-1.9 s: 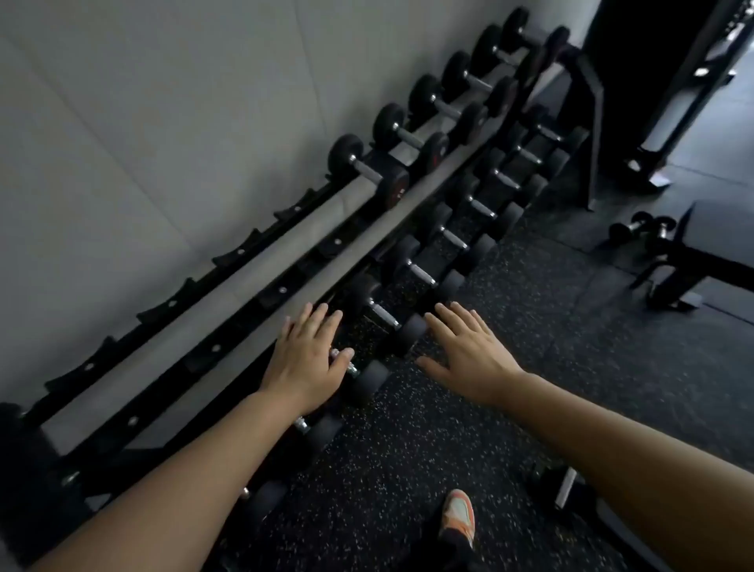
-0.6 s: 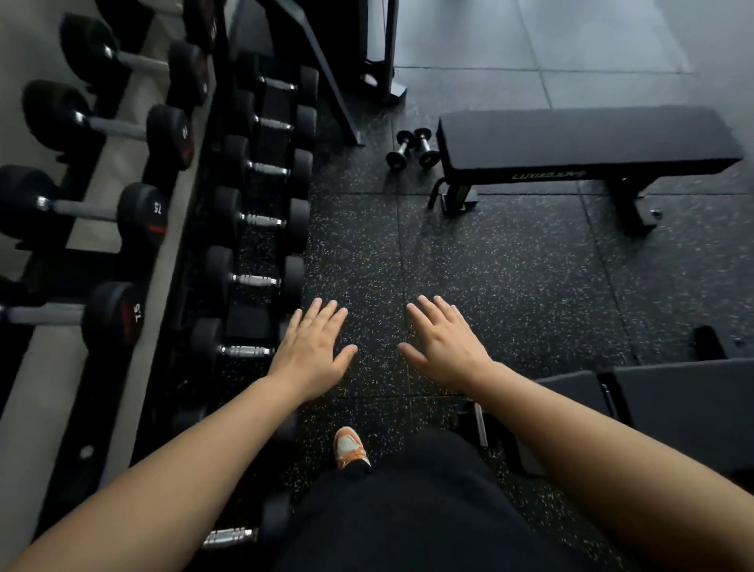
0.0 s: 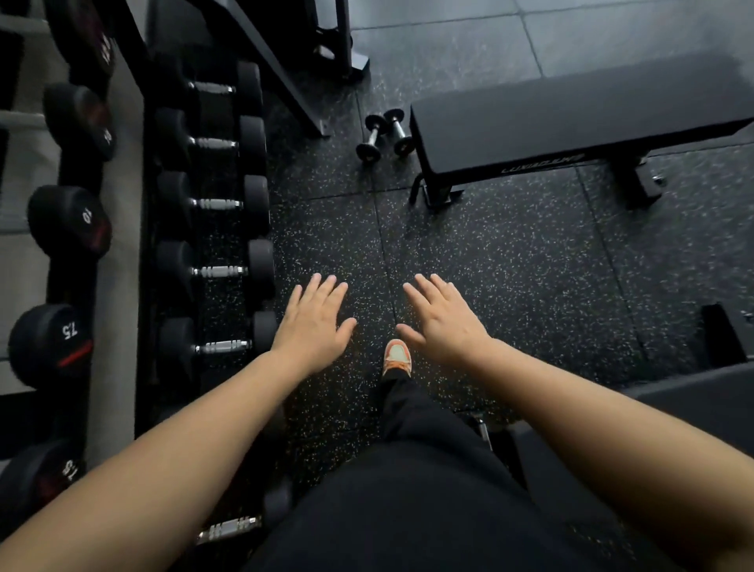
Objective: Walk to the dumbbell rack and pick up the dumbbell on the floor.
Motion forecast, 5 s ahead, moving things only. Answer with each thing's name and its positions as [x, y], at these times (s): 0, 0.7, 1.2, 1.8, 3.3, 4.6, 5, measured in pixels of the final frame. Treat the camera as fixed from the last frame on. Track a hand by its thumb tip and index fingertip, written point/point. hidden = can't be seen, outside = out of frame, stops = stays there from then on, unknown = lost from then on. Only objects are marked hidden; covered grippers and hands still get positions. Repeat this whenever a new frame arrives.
small black 2.5 dumbbell with chrome handle: [372, 138] [372, 138] [372, 138] [372, 138] [375, 138] [356, 109] [341, 55]
small black 2.5 dumbbell with chrome handle: [399, 131] [399, 131] [399, 131] [399, 131] [399, 131] [395, 106] [391, 32]
left hand: [353, 316]/[340, 279] [347, 156]/[336, 130] [319, 65]/[317, 45] [347, 32]/[344, 23] [380, 132]/[369, 134] [362, 95]/[360, 110] [342, 35]/[346, 56]
right hand: [397, 324]/[408, 282] [384, 175]/[392, 148] [352, 82]/[368, 67] [374, 37]/[384, 30] [393, 130]/[404, 128] [387, 100]/[392, 111] [378, 24]/[385, 40]

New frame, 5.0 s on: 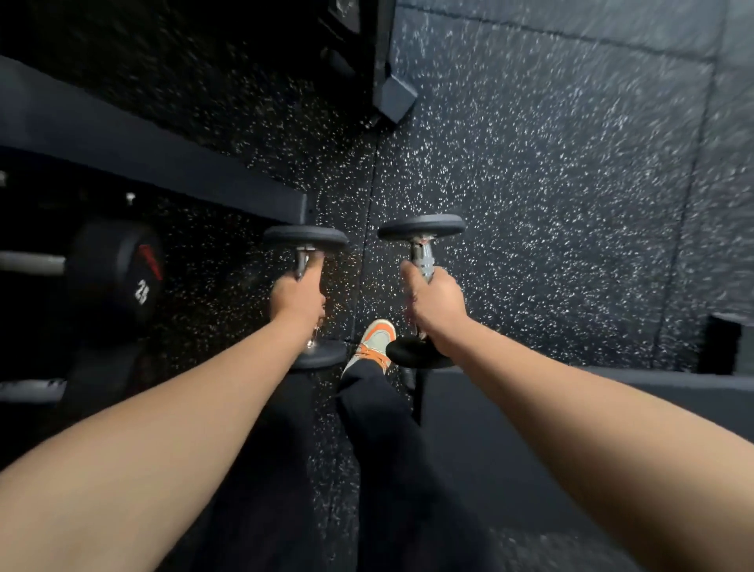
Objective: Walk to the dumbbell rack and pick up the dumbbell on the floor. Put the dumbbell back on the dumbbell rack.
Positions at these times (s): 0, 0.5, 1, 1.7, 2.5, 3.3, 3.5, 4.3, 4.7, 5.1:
small black 2.5 dumbbell with chrome handle: [305, 295] [204, 466] outside outside outside outside outside outside outside outside
small black 2.5 dumbbell with chrome handle: [423, 289] [343, 397] outside outside outside outside outside outside outside outside
left hand: [319, 248]/[319, 284] [115, 446]/[193, 458] outside outside outside outside outside outside outside outside
right hand: [403, 258]/[409, 284] [261, 393]/[306, 417] outside outside outside outside outside outside outside outside

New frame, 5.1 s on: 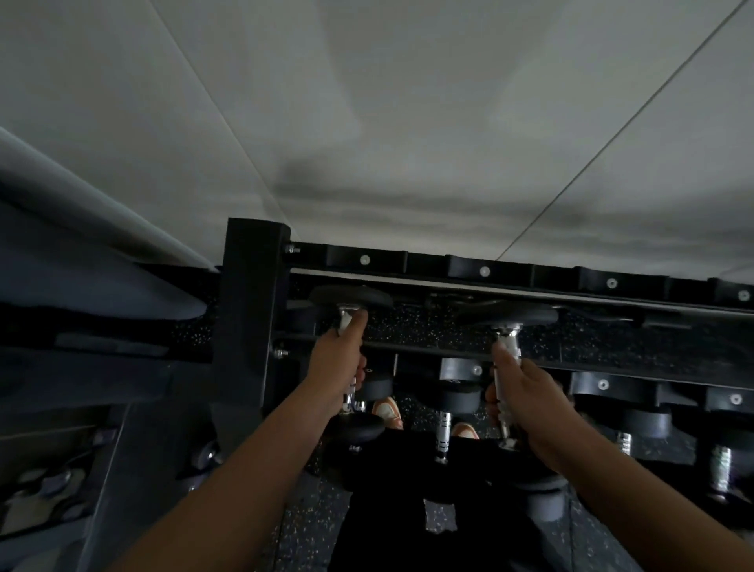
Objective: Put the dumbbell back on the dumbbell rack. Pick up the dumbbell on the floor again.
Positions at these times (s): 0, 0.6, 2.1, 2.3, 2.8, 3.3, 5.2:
small black 2.5 dumbbell with chrome handle: [349, 360] [358, 332] [357, 311] [354, 318] [354, 311] stops
small black 2.5 dumbbell with chrome handle: [509, 387] [494, 363] [495, 322] stops
thicker black dumbbell with chrome handle: [211, 455] [211, 455] [211, 455] [211, 455] [211, 455] [211, 455] [232, 460]
left hand: [363, 311]/[363, 341] [370, 281]/[372, 306] [367, 288]/[360, 304] [355, 311]/[351, 351] outside/[212, 553] outside [194, 489]/[192, 488]
right hand: [495, 340]/[488, 383] [487, 310]/[472, 358] [477, 305]/[488, 312] [477, 322]/[478, 325] [355, 501]/[368, 440] outside/[207, 570] [215, 463]/[227, 451]

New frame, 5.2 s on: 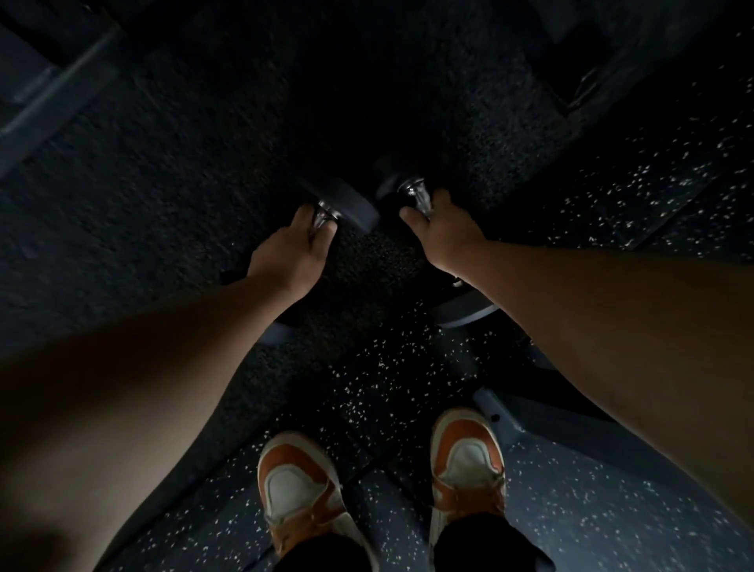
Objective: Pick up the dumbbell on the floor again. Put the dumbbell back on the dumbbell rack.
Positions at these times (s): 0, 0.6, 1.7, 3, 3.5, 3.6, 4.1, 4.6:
thicker black dumbbell with chrome handle: [300, 254] [300, 322] hidden hidden hidden hidden hidden hidden
left hand: [330, 222]/[315, 216] [303, 268]/[307, 283] unknown

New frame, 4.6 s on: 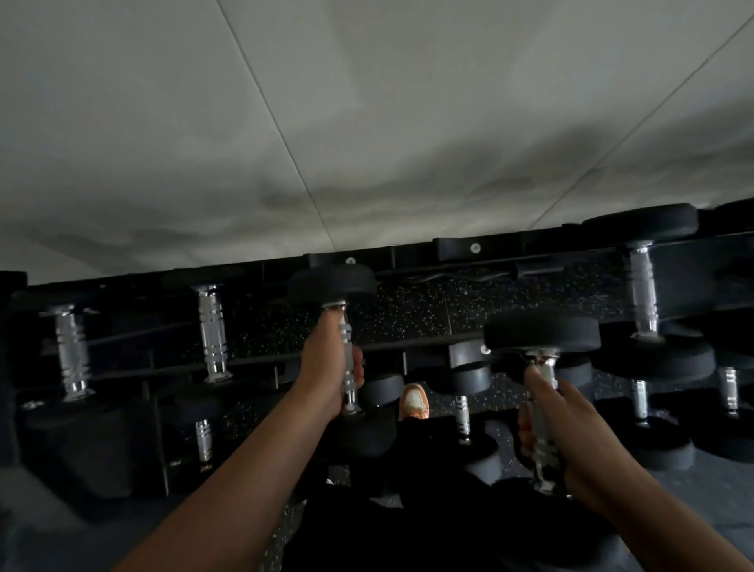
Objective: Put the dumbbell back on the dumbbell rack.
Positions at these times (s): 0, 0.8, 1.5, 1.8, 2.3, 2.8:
thicker black dumbbell with chrome handle: [344, 357] [355, 319] stops
thicker black dumbbell with chrome handle: [544, 422] [530, 350] [493, 295] stops
left hand: [340, 308]/[354, 334] [357, 274]/[362, 295] [352, 278]/[349, 297] [353, 277]/[349, 296] [351, 280]/[344, 294] [354, 277]/[341, 289]
right hand: [526, 367]/[519, 389] [512, 305]/[510, 325] [480, 258]/[480, 267] [479, 266]/[480, 272] [475, 276]/[483, 284] [475, 275]/[485, 282]

